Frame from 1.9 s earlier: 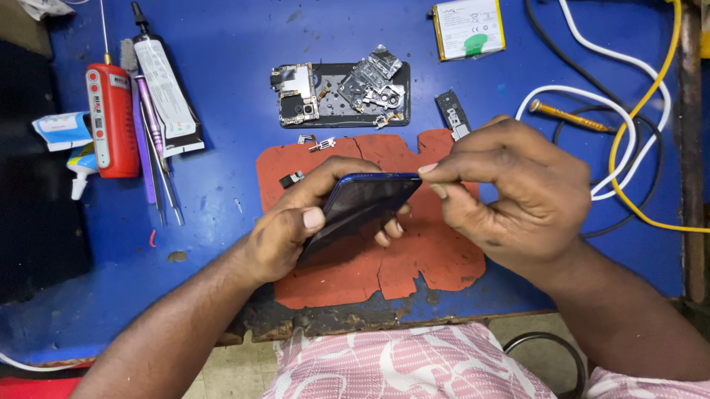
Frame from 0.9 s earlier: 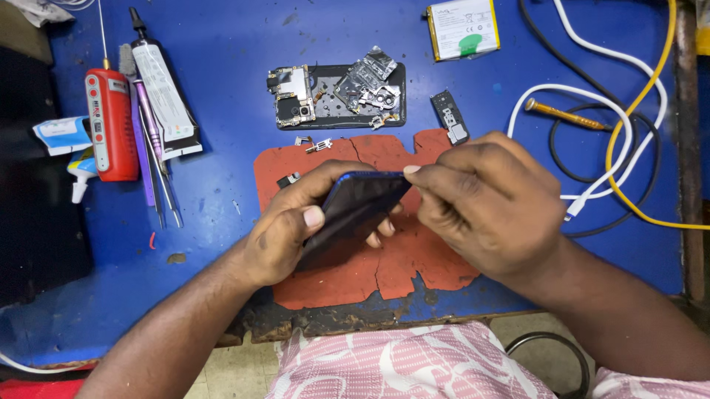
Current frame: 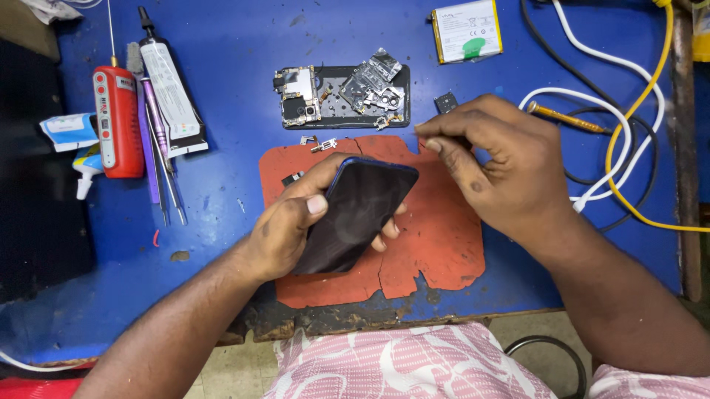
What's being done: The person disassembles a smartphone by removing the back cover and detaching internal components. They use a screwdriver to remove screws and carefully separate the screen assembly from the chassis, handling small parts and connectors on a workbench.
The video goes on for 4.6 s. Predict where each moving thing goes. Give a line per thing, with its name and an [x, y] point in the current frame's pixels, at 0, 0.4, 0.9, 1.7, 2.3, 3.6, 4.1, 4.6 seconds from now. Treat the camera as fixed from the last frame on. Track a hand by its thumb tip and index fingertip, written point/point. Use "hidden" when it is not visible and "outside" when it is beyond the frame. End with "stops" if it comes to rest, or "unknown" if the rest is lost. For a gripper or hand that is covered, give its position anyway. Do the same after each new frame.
blue smartphone screen assembly: [355, 216] [356, 215] [362, 212] [357, 219] [336, 205] [342, 187] [338, 196] [329, 202]
black SIM tray: hidden hidden hidden hidden [382, 143] [431, 151] [439, 91] [422, 73]
left hand: [331, 196]/[381, 182] [324, 207]/[382, 183] [326, 211]/[385, 190] [328, 198]/[381, 182] [306, 184]/[353, 150] [366, 219]/[386, 173] [369, 239]/[379, 174] [351, 243]/[365, 182]
right hand: [435, 139]/[428, 128] [431, 187]/[430, 171] [428, 197]/[428, 175] [416, 179]/[418, 157] [428, 174]/[417, 165] [441, 145]/[434, 137] [469, 89]/[454, 74] [430, 178]/[422, 162]

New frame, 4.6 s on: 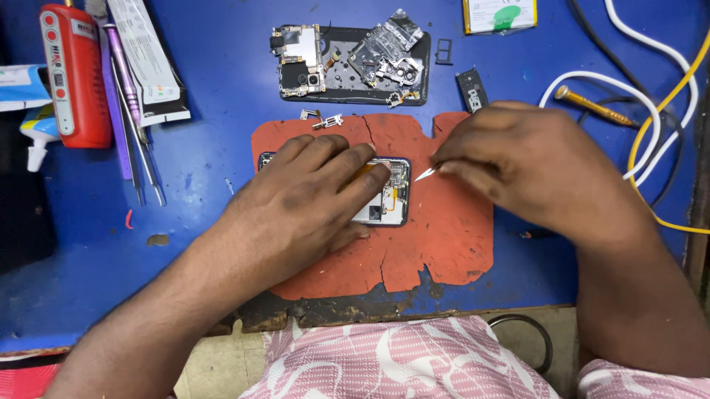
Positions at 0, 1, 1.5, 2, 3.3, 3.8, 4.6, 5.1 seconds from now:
blue smartphone screen assembly: [336, 191] [346, 179] [346, 183] [343, 194] [346, 207] stops
left hand: [356, 237]/[380, 173] [365, 232]/[390, 161] [361, 233]/[384, 168] [368, 237]/[387, 180] [374, 253]/[387, 189] [375, 251]/[391, 183] [379, 250]/[395, 183] [380, 253]/[395, 187]
right hand: [449, 174]/[442, 155] [630, 55]/[634, 56] [452, 200]/[444, 188] [462, 208]/[452, 192] [436, 183]/[428, 170] [426, 186]/[425, 173] [429, 175]/[422, 166] [428, 168]/[425, 161]

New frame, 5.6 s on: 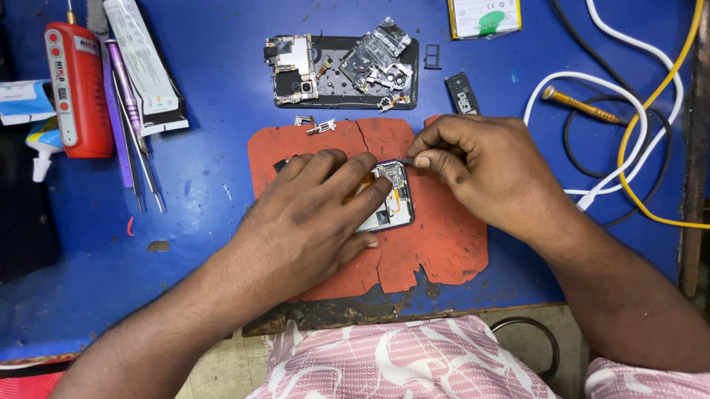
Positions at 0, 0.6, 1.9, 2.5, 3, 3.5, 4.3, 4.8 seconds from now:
left hand: [370, 250]/[385, 186] [364, 247]/[382, 192] [358, 249]/[376, 198] [352, 247]/[371, 196] [351, 246]/[371, 194] [350, 233]/[373, 201] [341, 233]/[370, 196] [341, 228]/[361, 199]
right hand: [418, 157]/[416, 149] [411, 156]/[412, 146] [392, 154]/[400, 143] [441, 170]/[421, 165] [427, 207]/[397, 201] [428, 183]/[398, 178] [406, 198]/[390, 188] [408, 190]/[395, 184]

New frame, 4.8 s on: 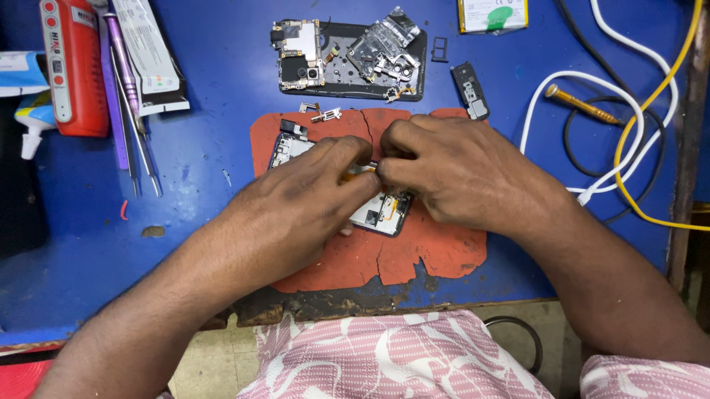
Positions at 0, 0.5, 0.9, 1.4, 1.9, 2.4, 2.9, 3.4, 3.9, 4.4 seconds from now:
left hand: [344, 218]/[366, 189] [341, 222]/[383, 193] [342, 223]/[384, 201] [340, 227]/[377, 210] [338, 227]/[380, 211] [340, 229]/[377, 214] [342, 234]/[372, 220] [344, 232]/[380, 212] stops
right hand: [412, 183]/[399, 177] [423, 188]/[406, 177] [438, 187]/[410, 176] [430, 200]/[402, 188] [418, 188]/[397, 181] [415, 189]/[397, 181] [416, 189]/[393, 181] [416, 193]/[400, 179] [422, 179]/[403, 166] [424, 183]/[398, 181]

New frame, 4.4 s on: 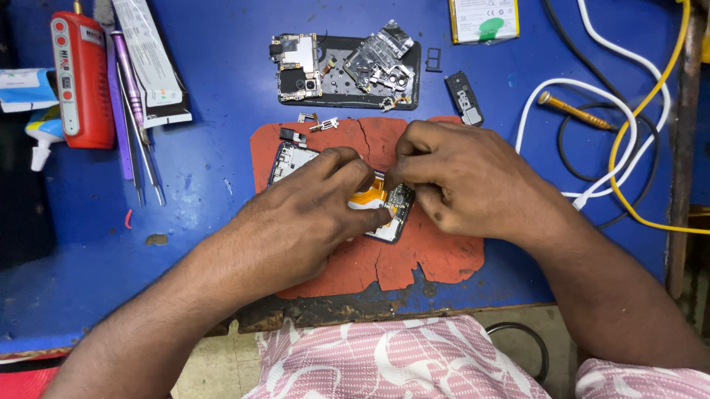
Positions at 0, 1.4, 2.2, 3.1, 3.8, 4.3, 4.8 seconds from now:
blue smartphone screen assembly: [341, 193] [344, 198] [343, 198] [342, 202] [345, 197] [361, 195] [350, 176]
small charging circuit board: [398, 196] [439, 114] [434, 111] [428, 113] [437, 114] stops
left hand: [341, 236]/[379, 217] [349, 235]/[375, 215] [353, 249]/[375, 191] [353, 239]/[373, 191] [365, 242]/[374, 171] [376, 241]/[376, 175] [320, 144]/[371, 142]
right hand: [424, 188]/[398, 186] [458, 110]/[461, 102] [463, 104]/[464, 94] [445, 119]/[449, 111] [442, 134]/[437, 122] [431, 157]/[402, 131] [444, 144]/[442, 118]

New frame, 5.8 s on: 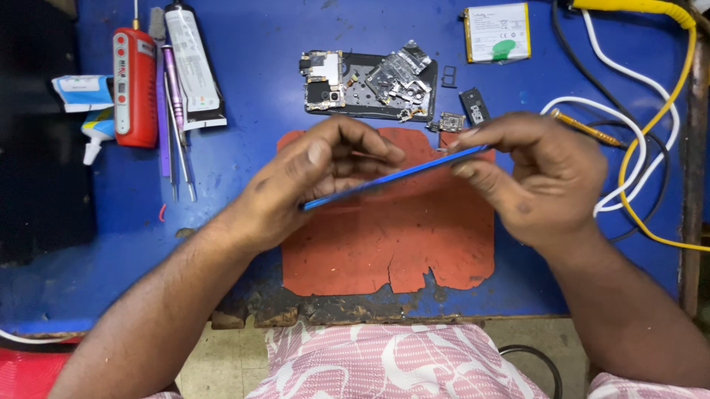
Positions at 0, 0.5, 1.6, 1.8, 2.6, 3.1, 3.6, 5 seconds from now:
blue smartphone screen assembly: [396, 177] [408, 151] [395, 165] [392, 161] [394, 160] [388, 171] [387, 175] [409, 155]
left hand: [320, 143]/[382, 150] [329, 163]/[365, 140] [369, 181]/[379, 153] [369, 177]/[373, 152] [375, 180]/[378, 151] [385, 190]/[392, 161] [378, 195]/[394, 162] [368, 180]/[373, 156]
right hand: [461, 170]/[476, 143] [474, 147]/[495, 132] [432, 166]/[441, 143] [439, 162]/[446, 145] [436, 159]/[433, 152] [417, 173]/[416, 168] [413, 178]/[409, 173] [491, 146]/[492, 143]

